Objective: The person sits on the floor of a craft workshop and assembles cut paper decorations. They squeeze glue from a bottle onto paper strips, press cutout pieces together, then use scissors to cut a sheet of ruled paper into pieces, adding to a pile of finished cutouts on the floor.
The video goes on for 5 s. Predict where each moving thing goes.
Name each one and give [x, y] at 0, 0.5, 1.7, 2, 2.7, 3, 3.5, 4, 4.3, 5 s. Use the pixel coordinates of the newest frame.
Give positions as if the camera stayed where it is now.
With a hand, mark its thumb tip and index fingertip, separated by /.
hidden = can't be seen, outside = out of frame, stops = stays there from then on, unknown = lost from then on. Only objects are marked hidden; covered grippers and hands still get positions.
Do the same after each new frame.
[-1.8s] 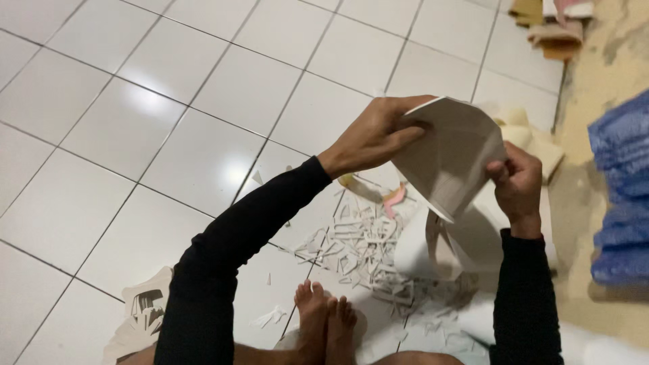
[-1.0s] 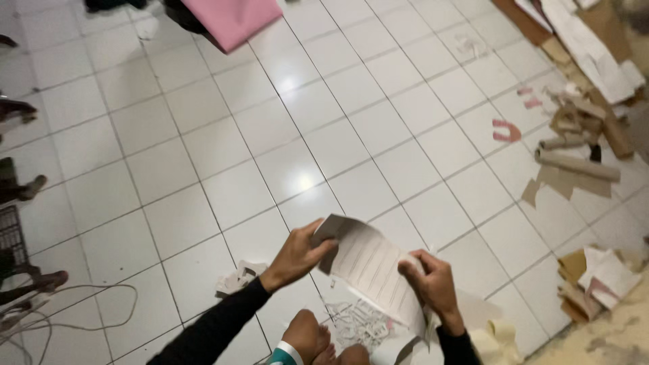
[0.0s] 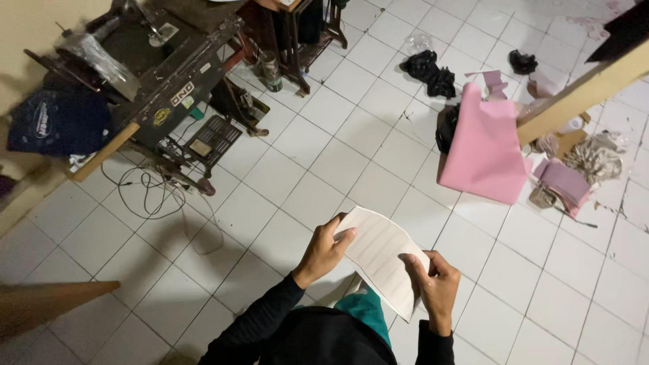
ruled paper strip: [381, 259] [459, 114] outside outside outside outside outside outside outside outside
left hand: [355, 228]/[357, 219] [429, 91]/[425, 89] outside outside outside outside outside outside outside outside
right hand: [410, 254]/[414, 256] [485, 101]/[482, 110] outside outside outside outside outside outside outside outside

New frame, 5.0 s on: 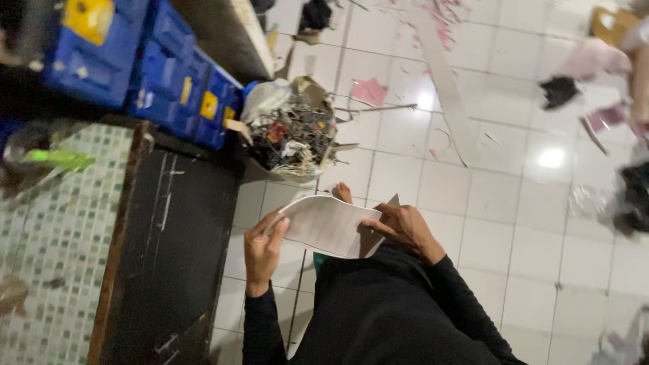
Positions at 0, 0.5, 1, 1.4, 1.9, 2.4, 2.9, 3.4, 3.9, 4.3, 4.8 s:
ruled paper strip: [333, 226] [350, 224] [407, 173] [444, 80] outside outside outside outside outside outside outside
left hand: [285, 220]/[286, 205] [303, 207]/[305, 196] [378, 158]/[373, 149] [418, 74]/[410, 69] outside outside outside outside outside outside outside
right hand: [365, 223]/[375, 214] [385, 241]/[395, 227] [424, 170]/[427, 154] [465, 73]/[467, 67] outside outside outside outside outside outside outside

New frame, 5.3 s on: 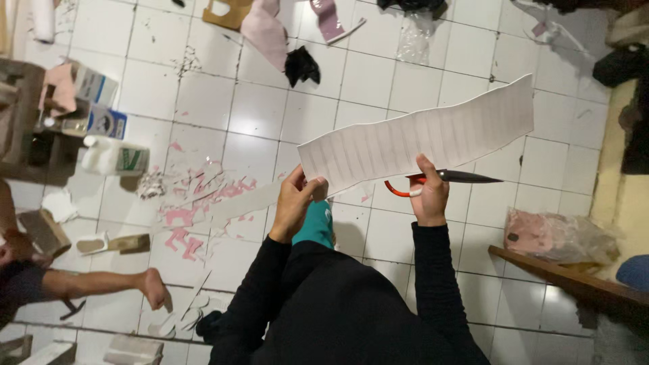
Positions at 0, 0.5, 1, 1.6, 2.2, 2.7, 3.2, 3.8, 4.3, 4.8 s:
ruled paper strip: [416, 140] [446, 16] outside outside outside outside outside outside outside outside
red-handled scissors: [431, 179] [495, 59] outside outside outside outside outside outside outside outside
left hand: [321, 178]/[323, 165] [400, 11]/[399, 13] outside outside outside outside outside outside outside outside
right hand: [423, 159]/[421, 158] [500, 32]/[490, 33] outside outside outside outside outside outside outside outside

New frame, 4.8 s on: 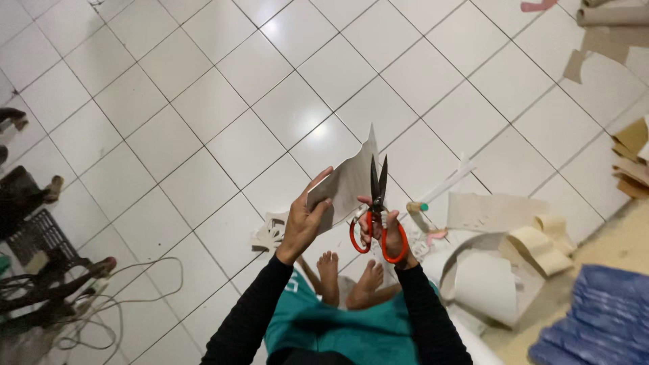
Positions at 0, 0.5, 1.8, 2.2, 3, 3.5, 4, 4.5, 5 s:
ruled paper strip: [345, 185] [320, 184] [407, 281] [384, 264] [387, 266] [377, 257] [379, 256] [379, 267] [382, 264]
red-handled scissors: [377, 215] [347, 199] [448, 300] [366, 279] [336, 257] [359, 271] [346, 269] [354, 256] [345, 232]
left hand: [327, 199]/[329, 167] [315, 189]/[318, 169] [342, 282]/[347, 269] [351, 252]/[355, 242] [348, 241]/[350, 233] [351, 243]/[352, 232] [343, 242]/[349, 230] [338, 254]/[343, 248] [342, 254]/[347, 247]
right hand: [399, 212]/[359, 198] [340, 199]/[339, 193] [449, 293]/[456, 277] [367, 267]/[361, 260] [335, 250]/[328, 250] [364, 257]/[352, 255] [341, 256]/[339, 258] [346, 250]/[348, 245] [342, 239]/[339, 221]

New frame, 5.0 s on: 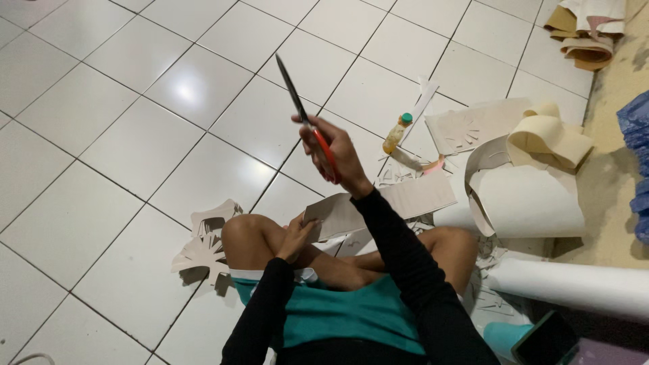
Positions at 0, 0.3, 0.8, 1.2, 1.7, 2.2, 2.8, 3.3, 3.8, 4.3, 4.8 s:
ruled paper strip: [383, 205] [384, 203] [321, 197] [282, 98] outside outside outside outside outside outside outside
red-handled scissors: [310, 127] [336, 202] [349, 187] [301, 70] outside outside outside outside outside outside outside
left hand: [323, 214]/[326, 206] [323, 213]/[326, 199] [284, 207]/[313, 178] [242, 70]/[242, 53] outside outside outside outside outside outside outside
right hand: [309, 131]/[295, 122] [325, 200]/[324, 201] [338, 196]/[345, 159] [284, 67]/[290, 74] outside outside outside outside outside outside outside

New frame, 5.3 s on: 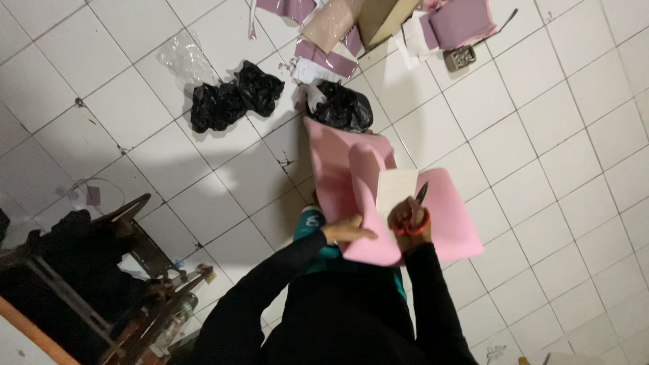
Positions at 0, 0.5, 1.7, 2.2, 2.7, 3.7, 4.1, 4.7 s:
ruled paper strip: [396, 193] [365, 200] [377, 140] [364, 103] [369, 107] [447, 186] [519, 316] outside
red-handled scissors: [414, 211] [387, 197] [399, 127] [387, 95] [393, 100] [482, 216] [477, 361] outside
folded pink sheet: [390, 203] [390, 113] stops
filled black plastic bag: [340, 107] [338, 106] [289, 119] stops
dark metal scissors: hidden hidden [330, 93] [289, 35] outside outside outside hidden
left hand: [381, 239]/[363, 231] [334, 121]/[326, 109] [324, 78]/[321, 78] [267, 32]/[269, 37] outside [448, 188]/[444, 165] [514, 315]/[513, 309] outside
right hand: [408, 195]/[405, 206] [377, 185]/[380, 194] [390, 121]/[391, 131] [380, 84]/[381, 92] [387, 92]/[387, 101] [481, 195]/[466, 202] [496, 356]/[471, 342] outside

